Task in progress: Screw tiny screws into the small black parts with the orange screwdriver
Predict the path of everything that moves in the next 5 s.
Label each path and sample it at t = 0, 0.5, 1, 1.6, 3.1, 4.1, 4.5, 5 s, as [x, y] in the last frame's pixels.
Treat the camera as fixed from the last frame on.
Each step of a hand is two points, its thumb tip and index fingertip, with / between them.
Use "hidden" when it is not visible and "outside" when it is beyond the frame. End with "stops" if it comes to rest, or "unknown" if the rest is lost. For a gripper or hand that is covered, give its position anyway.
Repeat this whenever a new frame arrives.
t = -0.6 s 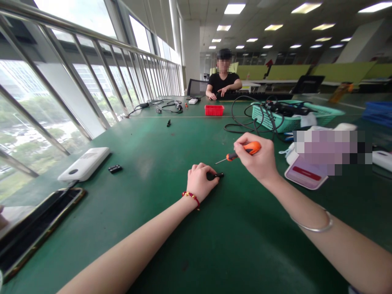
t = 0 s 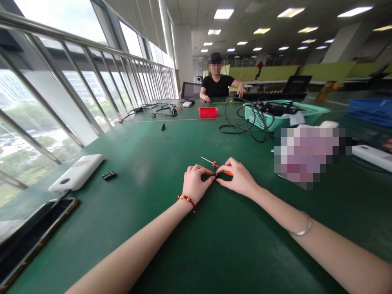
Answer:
left hand: [213, 176]/[213, 175] [214, 176]/[214, 175] [215, 176]/[215, 176] [214, 177]/[214, 177] [212, 168]/[213, 174] [216, 173]/[214, 174] stops

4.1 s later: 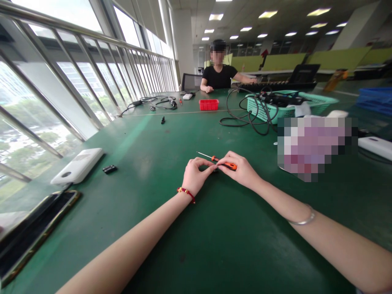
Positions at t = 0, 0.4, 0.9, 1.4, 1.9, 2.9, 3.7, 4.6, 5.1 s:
orange screwdriver: [219, 161] [220, 160] [219, 160] [224, 156] [225, 156] [223, 159] [222, 159] [223, 158] [239, 155]
small black plastic part: [215, 167] [215, 166] [216, 166] [214, 170] [214, 173] [140, 182] [141, 182] [212, 175] [211, 175]
left hand: [216, 166]/[215, 167] [216, 168]/[215, 167] [216, 168]/[215, 168] [214, 171]/[213, 171] [214, 177]/[214, 176] [141, 180]/[136, 180] [143, 183]/[137, 182] [210, 177]/[211, 173] [210, 177]/[213, 173]
right hand: [220, 167]/[217, 166] [220, 166]/[217, 165] [221, 166]/[218, 165] [226, 159]/[221, 160] [226, 158]/[221, 161] [225, 161]/[219, 164] [224, 162]/[219, 165] [224, 167]/[219, 162] [235, 155]/[237, 153]

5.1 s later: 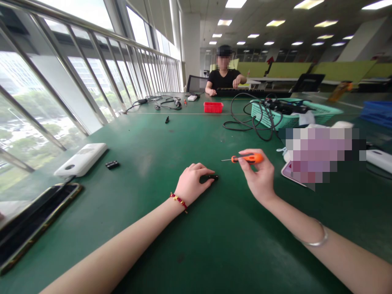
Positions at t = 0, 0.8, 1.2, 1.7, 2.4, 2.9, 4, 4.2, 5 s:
orange screwdriver: [243, 158] [245, 161] [245, 162] [245, 161] [244, 162] [246, 169] [253, 182] [249, 181] [249, 180]
right hand: [239, 159]/[241, 157] [243, 155]/[246, 158] [242, 155]/[246, 158] [242, 156]/[245, 158] [242, 156]/[245, 160] [240, 160]/[244, 167] [247, 181]/[251, 182] [244, 183]/[249, 182] [243, 180]/[249, 180]

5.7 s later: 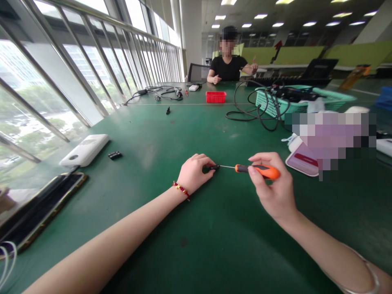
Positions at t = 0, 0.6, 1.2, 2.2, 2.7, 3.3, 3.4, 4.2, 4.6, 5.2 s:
orange screwdriver: [251, 170] [254, 173] [230, 166] [231, 168] [229, 168] [229, 167] [229, 167] [229, 167] [245, 157] [262, 162]
small black plastic part: [214, 167] [214, 168] [222, 173] stops
left hand: [212, 170]/[215, 169] [213, 171]/[216, 169] [221, 175]/[223, 173] stops
right hand: [249, 168]/[251, 166] [251, 169]/[253, 170] [227, 176]/[225, 172] [228, 177]/[226, 174] [227, 176]/[225, 174] [227, 174]/[225, 173] [227, 174]/[225, 173] [227, 174]/[225, 173] [243, 164]/[241, 155] [260, 158]/[262, 160]

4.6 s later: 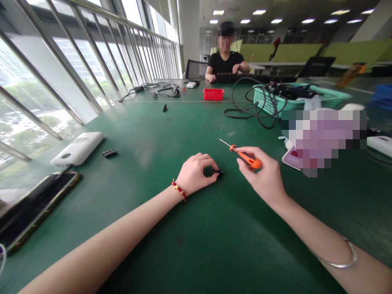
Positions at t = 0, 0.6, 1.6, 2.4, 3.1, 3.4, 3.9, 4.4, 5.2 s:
orange screwdriver: [241, 154] [258, 160] [257, 160] [254, 160] [254, 172] [253, 164] [251, 161] [252, 165] [251, 173]
right hand: [240, 161]/[237, 153] [256, 155]/[258, 158] [254, 156]/[257, 158] [250, 159]/[253, 158] [242, 166]/[245, 159] [243, 167]/[251, 146] [245, 169]/[253, 147] [244, 169]/[252, 148] [241, 170]/[243, 160]

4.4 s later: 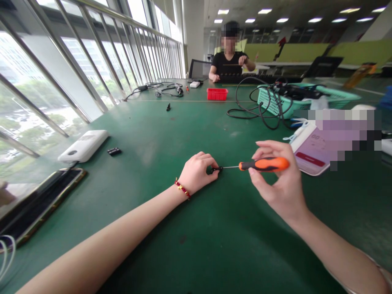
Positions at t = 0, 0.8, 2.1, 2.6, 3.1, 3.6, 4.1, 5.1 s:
orange screwdriver: [257, 165] [256, 173] [257, 176] [258, 178] [253, 182] [251, 183] stops
right hand: [248, 169]/[257, 147] [245, 170]/[247, 160] [243, 171]/[247, 162] [247, 171]/[250, 179] [240, 177]/[244, 183] [237, 179]/[246, 159] [235, 183]/[244, 160] [235, 183]/[238, 167]

